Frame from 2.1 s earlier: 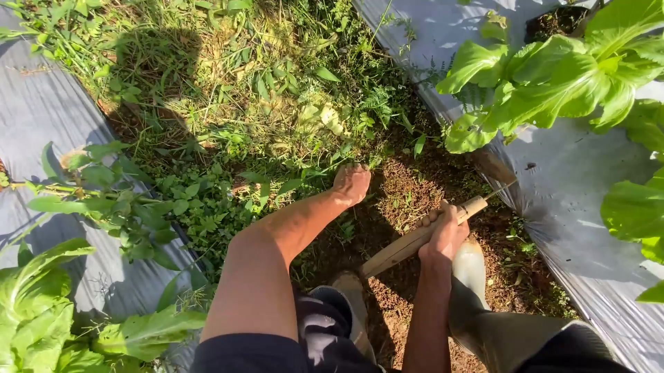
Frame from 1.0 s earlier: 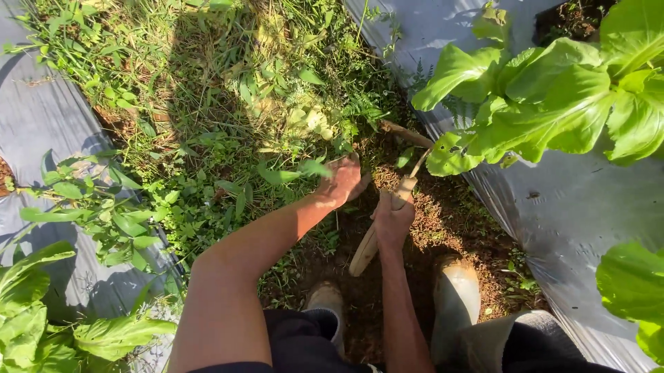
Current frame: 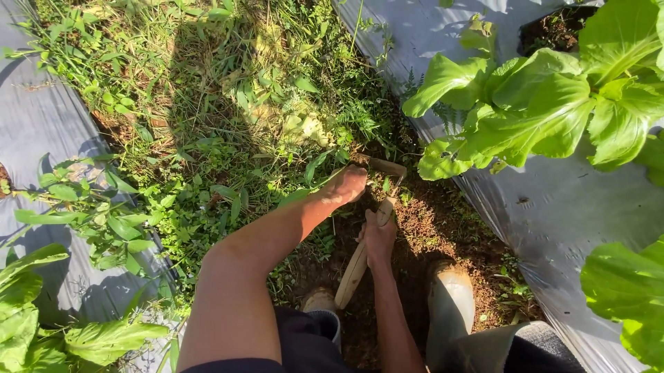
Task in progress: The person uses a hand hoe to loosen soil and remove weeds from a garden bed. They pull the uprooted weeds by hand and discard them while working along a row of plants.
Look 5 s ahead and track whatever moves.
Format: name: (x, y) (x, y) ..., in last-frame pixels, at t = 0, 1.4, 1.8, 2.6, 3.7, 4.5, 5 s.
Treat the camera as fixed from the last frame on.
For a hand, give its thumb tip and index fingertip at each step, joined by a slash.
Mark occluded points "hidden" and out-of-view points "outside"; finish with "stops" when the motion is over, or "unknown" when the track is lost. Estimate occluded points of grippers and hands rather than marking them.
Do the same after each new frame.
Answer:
hand hoe with wooden handle: (381, 220) (390, 221) (384, 224) (371, 218) (381, 203) (347, 212) (369, 215)
long-stemmed grassy weed bunch: (311, 188) (311, 187) (307, 188) (295, 160) (290, 163) (271, 175) (282, 170)
left hand: (354, 158)/(355, 166) (340, 173)/(341, 172) (348, 184)/(347, 188) (338, 175)/(334, 183) (335, 178)/(336, 181) (307, 194)/(307, 205) (289, 215)/(304, 222)
right hand: (371, 212)/(366, 217) (381, 209)/(381, 210) (373, 213)/(372, 213) (361, 209)/(357, 212) (369, 199)/(373, 198) (345, 200)/(345, 204) (360, 202)/(361, 207)

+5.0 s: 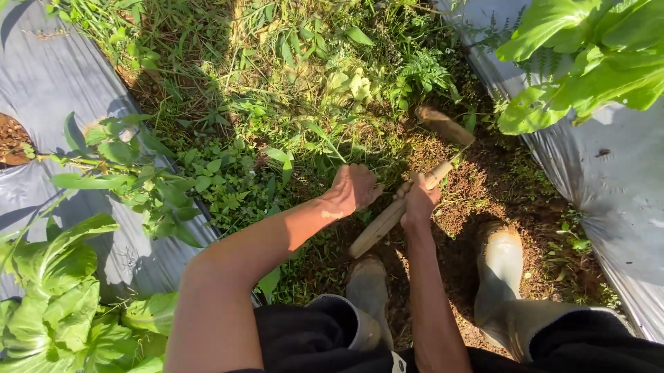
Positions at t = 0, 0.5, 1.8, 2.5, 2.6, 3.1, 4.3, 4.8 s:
hand hoe with wooden handle: (421, 186) (444, 201) (388, 204) (376, 213) (395, 204) (378, 213) (400, 223) (371, 216)
long-stemmed grassy weed bunch: (327, 142) (370, 109) (332, 111) (332, 110) (329, 109) (330, 105) (355, 102) (325, 95)
left hand: (337, 189)/(351, 196) (383, 168)/(393, 151) (359, 166)/(362, 168) (356, 173)/(357, 173) (358, 174)/(356, 173) (342, 163)/(344, 164) (356, 145)/(363, 142) (343, 173)/(352, 167)
right hand: (412, 174)/(412, 179) (429, 182)/(427, 191) (386, 190)/(386, 197) (371, 198)/(370, 203) (389, 190)/(388, 197) (373, 200)/(374, 204) (396, 206)/(396, 211) (365, 206)/(367, 209)

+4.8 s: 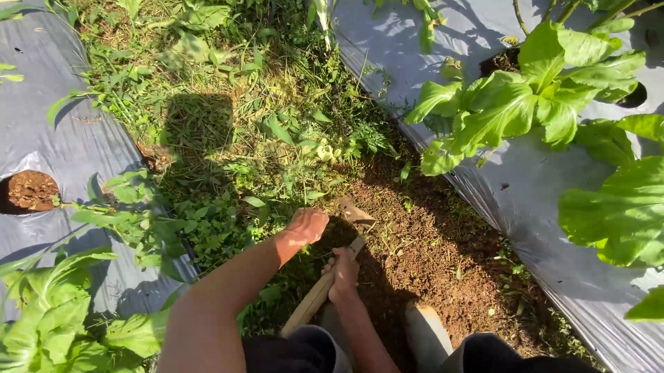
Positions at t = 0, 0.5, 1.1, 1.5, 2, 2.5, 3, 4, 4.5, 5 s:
hand hoe with wooden handle: (341, 262) (351, 297) (350, 278) (341, 299) (412, 265) (392, 284) (360, 287) (350, 276) (404, 271) (361, 283)
long-stemmed grassy weed bunch: (301, 166) (323, 171) (319, 167) (318, 185) (329, 201) (321, 200) (301, 211) (277, 225) stops
left hand: (318, 227)/(325, 223) (311, 247)/(307, 251) (316, 254)/(312, 251) (324, 249)/(324, 226) (333, 271)/(335, 250) (315, 240)/(319, 247) (315, 258)/(321, 261) (325, 240)/(314, 241) (301, 247)/(294, 240) (309, 255)/(319, 229)
right hand: (335, 252)/(338, 256) (343, 283)/(344, 287) (347, 269)/(345, 275) (334, 283)/(331, 292) (401, 252)/(393, 260) (383, 269)/(376, 276) (353, 275)/(351, 284) (337, 280)/(343, 289) (397, 255)/(396, 264) (352, 269)/(353, 275)

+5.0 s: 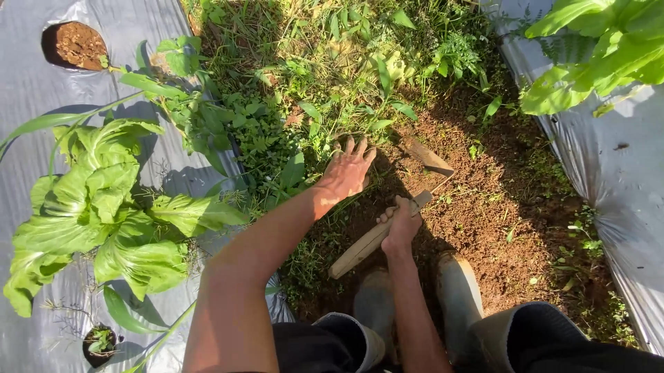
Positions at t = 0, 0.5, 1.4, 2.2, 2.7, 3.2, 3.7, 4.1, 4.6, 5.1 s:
hand hoe with wooden handle: (403, 213) (382, 213) (414, 208) (369, 233) (368, 230) (383, 216) (382, 221) (398, 218) (406, 209) (411, 187)
left hand: (356, 172)/(372, 147) (323, 188)/(320, 167) (341, 157)/(342, 153) (313, 166)/(311, 174) (338, 187)/(330, 189) (343, 198)/(347, 201) (339, 181)/(344, 162) (368, 191)/(369, 167) (358, 176)/(351, 171) (345, 195)/(340, 192)
right hand: (396, 197)/(396, 204) (375, 200)/(373, 209) (405, 193)/(401, 201) (363, 219)/(366, 226) (358, 217)/(360, 223) (369, 203)/(372, 209) (371, 208)/(371, 216) (384, 220)/(385, 226) (395, 215)/(396, 221) (394, 182)/(399, 188)

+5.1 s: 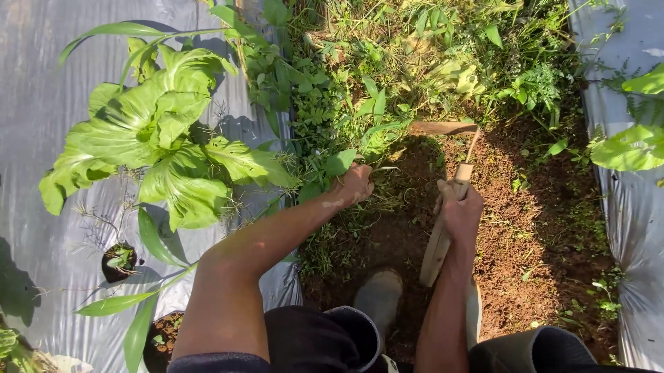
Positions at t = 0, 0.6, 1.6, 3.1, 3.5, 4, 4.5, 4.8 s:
hand hoe with wooden handle: (453, 195) (458, 205) (425, 217) (439, 205) (411, 236) (465, 211) (435, 213) (405, 221)
small narrow-leaved weed sprig: hidden hidden hidden (394, 224) (411, 238) (383, 255) stops
left hand: (372, 187)/(368, 182) (380, 179)/(362, 168) (374, 197)/(362, 193) (381, 232)/(375, 216) (427, 176)/(425, 160) (374, 209)/(372, 191) (377, 209)/(375, 189) (379, 214)/(376, 192)
right hand: (437, 186)/(440, 193) (438, 191)/(438, 200) (415, 204)/(414, 211) (430, 193)/(430, 194) (404, 220)/(396, 227) (459, 195)/(453, 201) (427, 193)/(426, 203) (402, 200)/(402, 211)

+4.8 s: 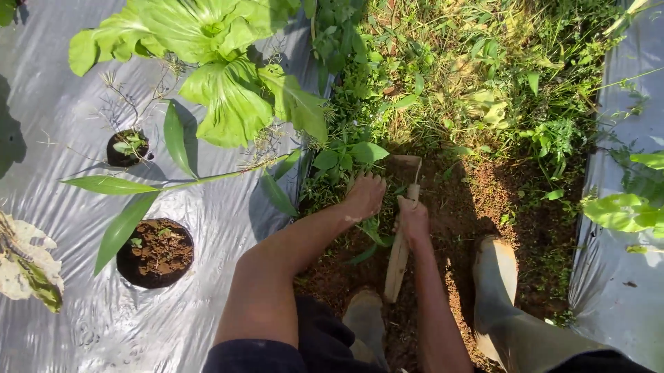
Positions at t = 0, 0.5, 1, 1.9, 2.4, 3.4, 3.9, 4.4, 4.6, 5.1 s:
hand hoe with wooden handle: (407, 212) (409, 206) (437, 209) (404, 190) (428, 135) (437, 159) (440, 159) (434, 168) (412, 206) (392, 222)
small narrow-leaved weed sprig: (370, 237) (370, 240) (390, 248) (390, 248) (390, 248) (390, 248) (390, 248) (390, 248) (390, 248) hidden
left hand: (380, 202)/(383, 182) (376, 198)/(377, 185) (415, 175)/(389, 159) (378, 176)/(383, 146) (376, 182)/(356, 168) (394, 173)/(364, 174) (359, 172)/(343, 183) (383, 188)/(370, 189) (368, 194)/(353, 193) (349, 183)/(333, 181)
right hand: (411, 192)/(407, 203) (414, 190)/(411, 191) (429, 213)/(425, 217) (402, 171)/(397, 177) (418, 125)/(415, 135) (426, 152)/(421, 157) (427, 150)/(423, 153) (423, 161)/(419, 165) (404, 190)/(404, 195) (388, 204)/(385, 210)

